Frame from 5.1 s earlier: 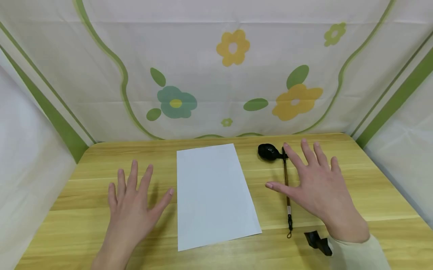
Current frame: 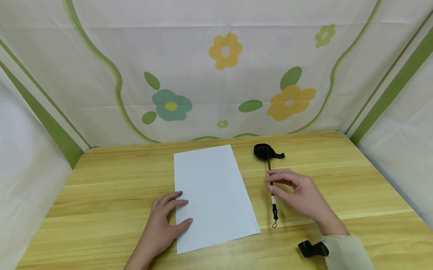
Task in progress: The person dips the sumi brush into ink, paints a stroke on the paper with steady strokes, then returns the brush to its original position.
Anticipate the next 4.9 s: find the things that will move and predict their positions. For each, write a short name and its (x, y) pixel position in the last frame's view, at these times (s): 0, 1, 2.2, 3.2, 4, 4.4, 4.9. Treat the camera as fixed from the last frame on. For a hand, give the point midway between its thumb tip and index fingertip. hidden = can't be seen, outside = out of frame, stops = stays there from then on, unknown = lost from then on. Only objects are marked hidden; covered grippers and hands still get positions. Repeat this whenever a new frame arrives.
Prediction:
sumi brush with brown handle and black loop end: (272, 185) (281, 168) (282, 133) (287, 134) (283, 136) (283, 136) (288, 134)
right hand: (270, 187) (276, 164) (281, 132) (287, 132) (284, 134) (283, 135) (290, 130)

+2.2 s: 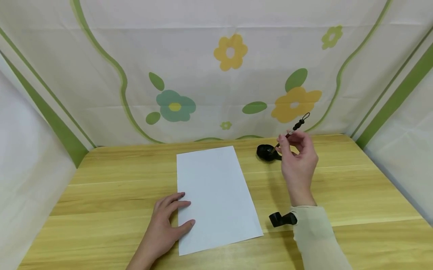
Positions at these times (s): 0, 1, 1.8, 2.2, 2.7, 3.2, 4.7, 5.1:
sumi brush with brown handle and black loop end: (287, 136) (292, 136) (288, 138) (288, 138) (293, 136) (294, 138) (298, 138) (301, 138)
right hand: (286, 135) (291, 134) (288, 137) (287, 138) (294, 133) (296, 135) (302, 133) (304, 132)

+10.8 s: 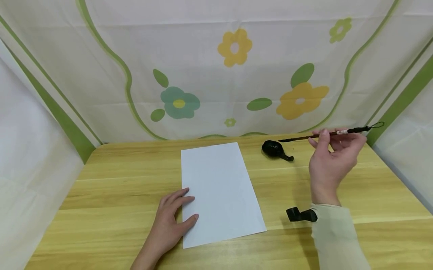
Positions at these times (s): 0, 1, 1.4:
sumi brush with brown handle and black loop end: (325, 135) (315, 136) (315, 136)

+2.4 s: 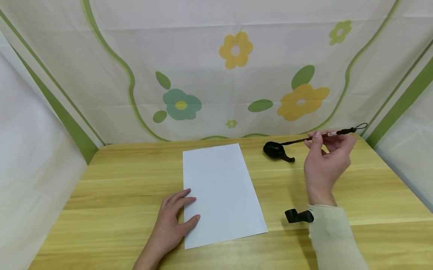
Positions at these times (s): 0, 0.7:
right hand: (324, 131) (315, 131)

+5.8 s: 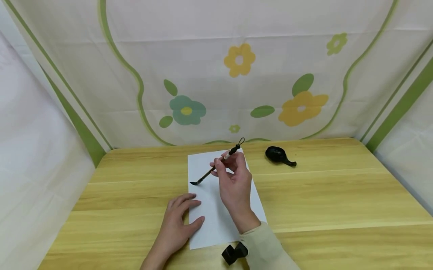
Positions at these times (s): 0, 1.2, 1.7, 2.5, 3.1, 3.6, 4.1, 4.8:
sumi brush with brown handle and black loop end: (216, 165) (217, 166) (219, 166) (219, 165) (219, 165) (218, 167) (217, 168) (229, 165)
right hand: (217, 160) (217, 160) (218, 160) (219, 158) (219, 160) (217, 163) (217, 165) (230, 159)

